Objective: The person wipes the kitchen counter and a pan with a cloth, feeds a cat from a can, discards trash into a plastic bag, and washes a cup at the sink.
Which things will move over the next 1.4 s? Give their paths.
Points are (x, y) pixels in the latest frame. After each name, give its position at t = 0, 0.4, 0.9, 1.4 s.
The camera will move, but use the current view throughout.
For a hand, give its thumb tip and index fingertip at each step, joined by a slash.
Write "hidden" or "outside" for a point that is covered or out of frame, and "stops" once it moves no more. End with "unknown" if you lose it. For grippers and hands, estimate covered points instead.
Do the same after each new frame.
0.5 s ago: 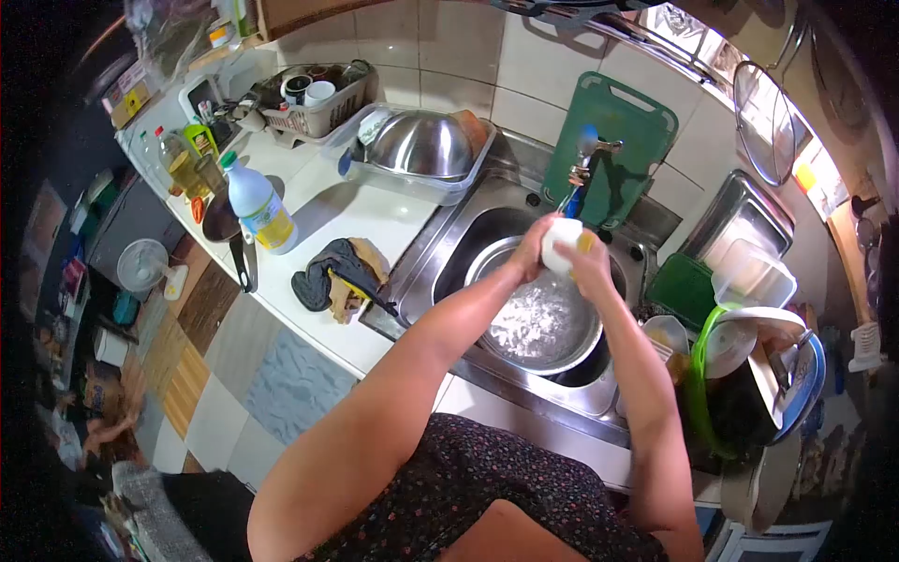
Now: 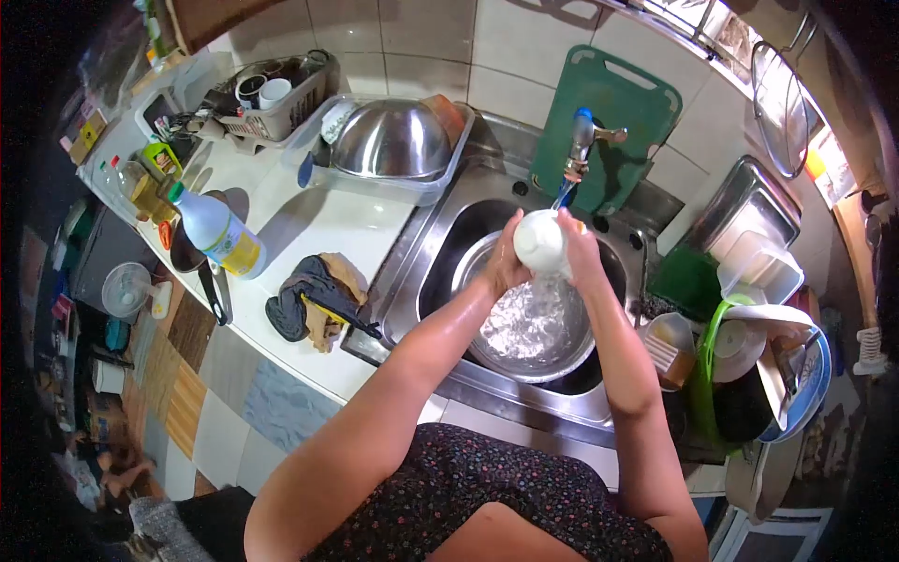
white cup: (539, 240) (509, 278) (533, 222) (555, 249)
yellow sponge: (577, 229) (549, 308) (536, 209) hidden
left hand: (522, 211)/(555, 222) (516, 258)/(512, 268) (531, 206)/(536, 215) (539, 225)/(547, 224)
right hand: (554, 215)/(546, 219) (532, 301)/(539, 299) (526, 226)/(531, 208) (577, 217)/(562, 224)

